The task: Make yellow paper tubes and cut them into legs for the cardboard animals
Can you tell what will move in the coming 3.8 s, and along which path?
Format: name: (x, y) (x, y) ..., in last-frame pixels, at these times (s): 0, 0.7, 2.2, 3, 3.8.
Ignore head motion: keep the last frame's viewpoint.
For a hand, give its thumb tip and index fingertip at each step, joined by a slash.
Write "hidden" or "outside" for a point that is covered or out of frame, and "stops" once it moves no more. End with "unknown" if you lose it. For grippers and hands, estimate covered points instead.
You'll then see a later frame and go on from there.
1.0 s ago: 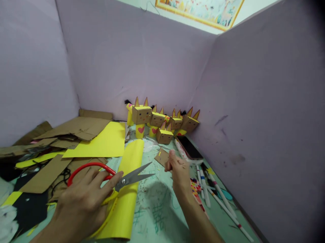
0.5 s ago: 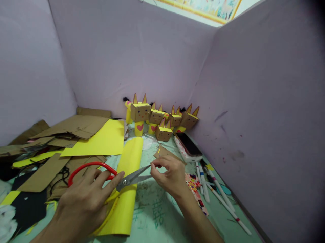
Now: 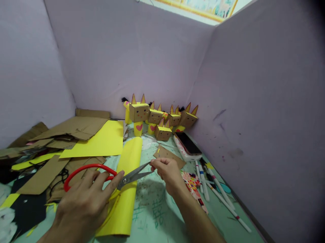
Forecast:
left hand: (101, 188)/(121, 174) (102, 188)/(123, 174) (102, 191)/(122, 175) (92, 191)/(116, 169) (103, 192)/(124, 176)
right hand: (151, 160)/(150, 169) (153, 163)/(151, 166) (153, 164)/(151, 162) (171, 154)/(169, 165) (148, 165)/(145, 169)

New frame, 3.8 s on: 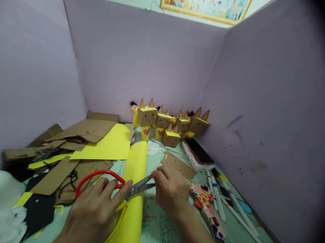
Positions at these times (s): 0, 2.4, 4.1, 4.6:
scissors with red and yellow handles: (127, 193) (110, 167) hidden hidden
rolled yellow paper tube: (133, 188) (133, 188) (185, 156) (197, 151)
left hand: (108, 200)/(130, 183) (119, 173)/(120, 169) unknown
right hand: (155, 173)/(152, 177) (144, 189)/(145, 180) (200, 153)/(191, 148) (207, 154)/(200, 145)

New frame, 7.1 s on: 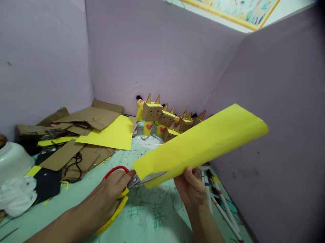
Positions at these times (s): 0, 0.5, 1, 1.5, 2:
rolled yellow paper tube: (200, 145) (201, 146) (197, 147) (194, 148) (189, 150)
right hand: (189, 166)/(191, 148) (188, 165)/(187, 147) (177, 170)/(178, 151) (178, 169)/(178, 149) (170, 173)/(171, 155)

